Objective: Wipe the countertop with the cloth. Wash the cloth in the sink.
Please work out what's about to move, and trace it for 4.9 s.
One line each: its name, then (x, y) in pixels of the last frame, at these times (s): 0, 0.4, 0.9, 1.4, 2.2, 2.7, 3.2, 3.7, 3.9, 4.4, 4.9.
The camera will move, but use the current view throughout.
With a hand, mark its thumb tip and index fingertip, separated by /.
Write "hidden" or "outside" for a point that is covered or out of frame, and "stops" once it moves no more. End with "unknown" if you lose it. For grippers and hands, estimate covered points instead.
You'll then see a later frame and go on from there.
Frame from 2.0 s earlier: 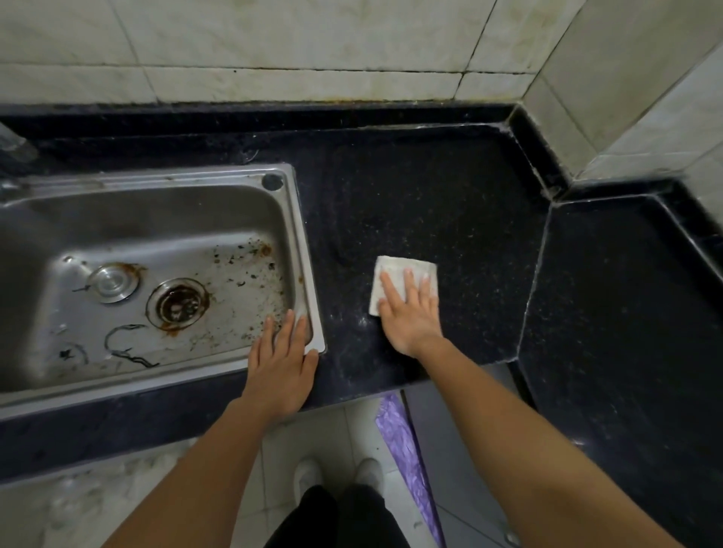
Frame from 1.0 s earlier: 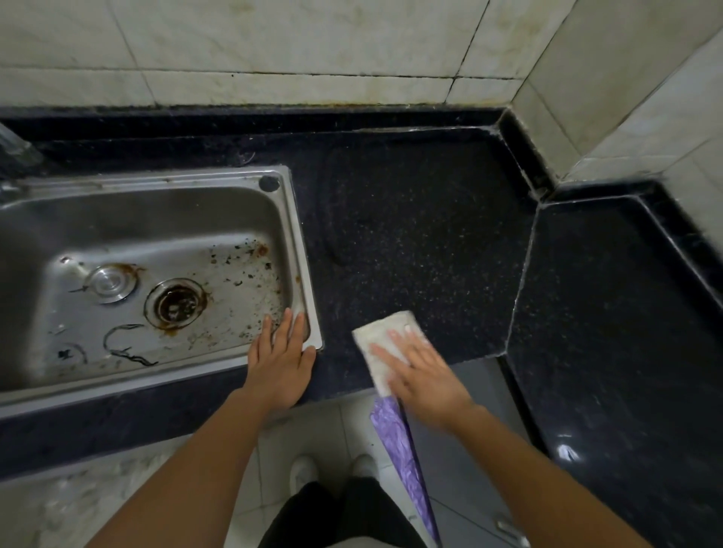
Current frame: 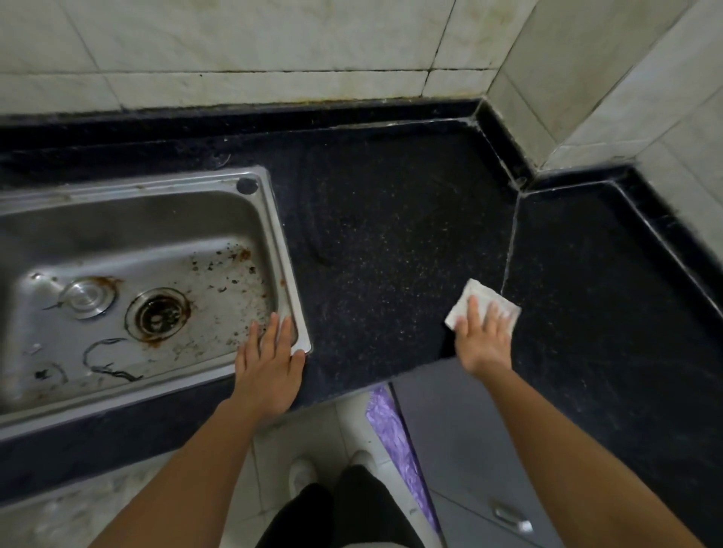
white cloth: (482, 308) (339, 312) (304, 196) (345, 158) (398, 240) (309, 303) (119, 249) (67, 240) (43, 234) (28, 229) (52, 237)
left hand: (299, 344)/(286, 310) (294, 336)/(279, 307) (287, 253)/(267, 231) (286, 247)/(268, 223) (294, 265)/(285, 234) (193, 312)/(205, 279) (7, 247)/(15, 223) outside outside outside outside/(10, 227)
right hand: (463, 315)/(474, 301) (330, 340)/(311, 310) (294, 212)/(281, 190) (335, 169)/(332, 150) (380, 249)/(390, 226) (299, 317)/(302, 298) (122, 237)/(114, 232) (76, 223)/(64, 217) (54, 213)/(39, 207) (34, 216)/(23, 206) (46, 219)/(51, 213)

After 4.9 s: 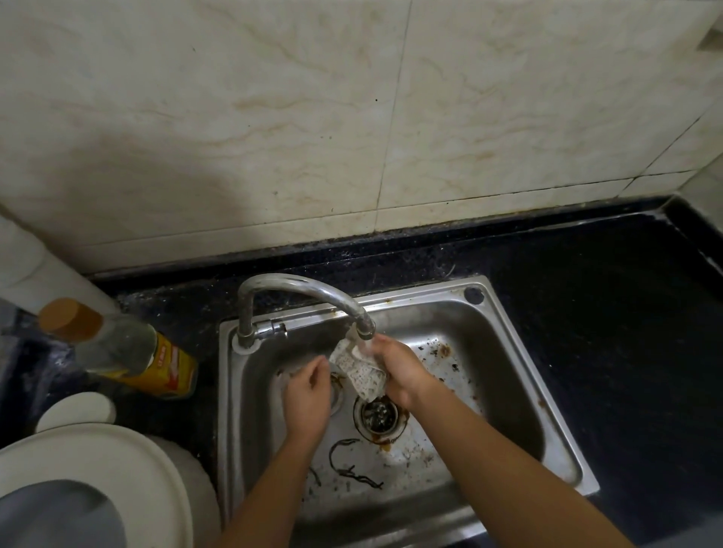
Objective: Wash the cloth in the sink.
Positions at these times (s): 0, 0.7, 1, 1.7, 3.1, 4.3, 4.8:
white cloth: (359, 364) (369, 364) (364, 361) (373, 357) (371, 356) (350, 360) (349, 363)
left hand: (323, 360)/(330, 356) (361, 346)/(361, 342) (348, 340)/(351, 339) (357, 347)/(363, 334) (355, 335)/(360, 333) (325, 330)/(337, 337) (317, 330)/(329, 342)
right hand: (358, 348)/(351, 339) (380, 342)/(363, 349) (372, 346)/(369, 349) (383, 362)/(385, 354) (366, 328)/(362, 337) (355, 344)/(346, 354) (355, 340)/(346, 350)

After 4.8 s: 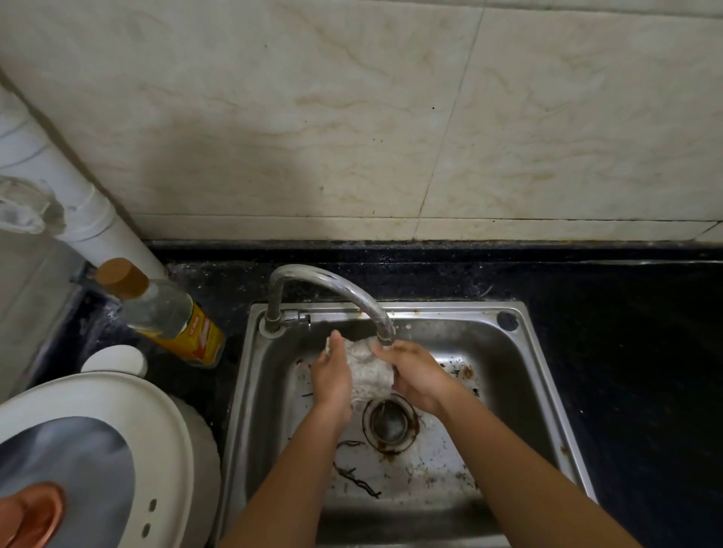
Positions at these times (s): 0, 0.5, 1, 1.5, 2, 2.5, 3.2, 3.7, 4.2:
white cloth: (365, 366) (359, 366) (362, 370) (379, 366) (387, 371) (397, 367) (361, 356) (375, 362) (364, 356)
left hand: (339, 328)/(350, 341) (331, 335)/(340, 347) (360, 351)/(360, 355) (363, 334)/(371, 341) (390, 355)/(387, 352) (395, 347)/(397, 350) (362, 337)/(363, 336) (361, 319)/(374, 331) (357, 335)/(360, 332)
right hand: (375, 345)/(365, 352) (373, 353)/(364, 361) (376, 347)/(365, 353) (393, 340)/(378, 354) (395, 361)/(389, 354) (411, 357)/(407, 355) (381, 349)/(373, 347) (394, 320)/(377, 337) (365, 344)/(372, 349)

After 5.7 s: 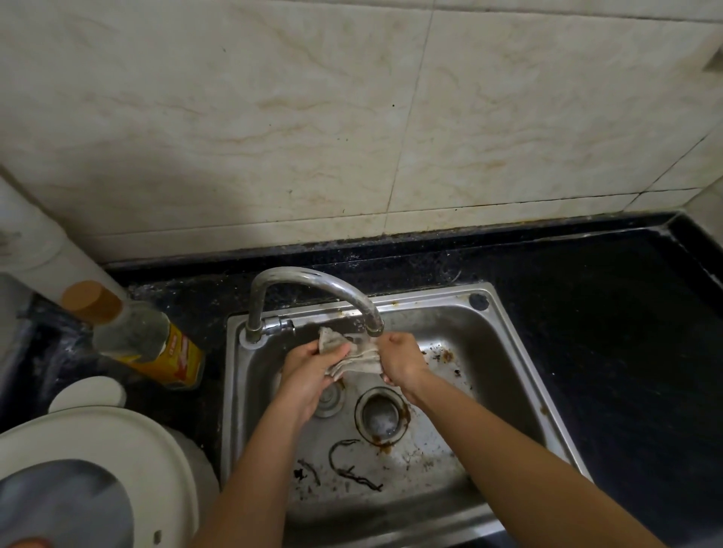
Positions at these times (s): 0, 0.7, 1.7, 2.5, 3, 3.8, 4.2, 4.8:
left hand: (350, 348)/(351, 342) (344, 325)/(351, 350) (342, 335)/(349, 344) (345, 334)/(341, 343) (346, 319)/(360, 334) (340, 323)/(356, 339) (351, 341)/(365, 343) (346, 324)/(370, 343)
right hand: (377, 333)/(370, 353) (362, 330)/(358, 343) (360, 339)/(372, 348) (365, 343)/(364, 346) (363, 339)/(361, 337) (368, 336)/(361, 338) (376, 339)/(370, 336) (357, 332)/(359, 364)

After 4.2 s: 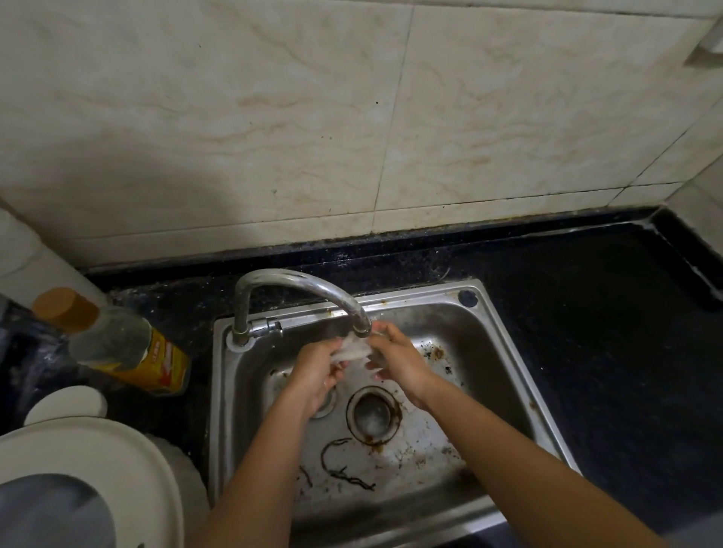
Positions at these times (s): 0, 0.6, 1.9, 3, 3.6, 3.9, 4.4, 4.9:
left hand: (340, 342)/(354, 343) (334, 324)/(359, 344) (334, 333)/(347, 343) (343, 323)/(349, 345) (349, 320)/(359, 336) (347, 331)/(354, 339) (328, 315)/(351, 334) (342, 330)/(362, 341)
right hand: (365, 339)/(359, 336) (344, 332)/(348, 364) (362, 342)/(357, 341) (354, 337)/(350, 353) (364, 324)/(357, 342) (357, 340)/(362, 321) (341, 324)/(349, 364) (342, 333)/(348, 367)

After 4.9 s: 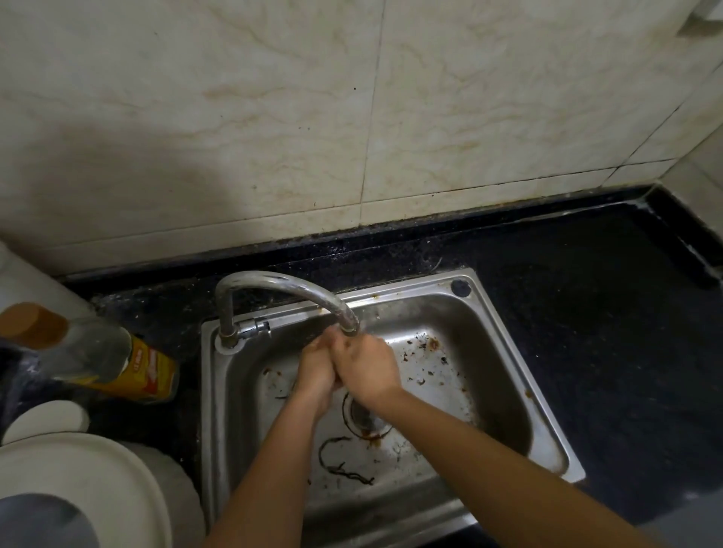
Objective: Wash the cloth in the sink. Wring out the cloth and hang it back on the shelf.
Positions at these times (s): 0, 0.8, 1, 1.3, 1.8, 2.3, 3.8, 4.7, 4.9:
white cloth: (330, 350) (330, 345) (337, 349) (340, 348) (362, 350) (383, 364) (415, 329) (405, 311) (394, 320)
chrome faucet handle: (262, 329) (262, 329) (262, 330) (260, 324) (258, 316) (272, 342) (272, 342) hidden hidden
left hand: (331, 328)/(352, 338) (302, 335)/(296, 330) (282, 343)/(259, 322) (266, 344)/(262, 316) (278, 330)/(263, 311) (362, 366)/(379, 370) (422, 357)/(419, 364) (399, 325)/(367, 309) (390, 332)/(344, 313)
right hand: (331, 332)/(338, 366) (335, 348)/(337, 340) (336, 342)/(337, 335) (338, 343)/(340, 333) (359, 350)/(357, 335) (399, 365)/(388, 342) (412, 344)/(386, 277) (412, 324)/(449, 345) (399, 364)/(428, 376)

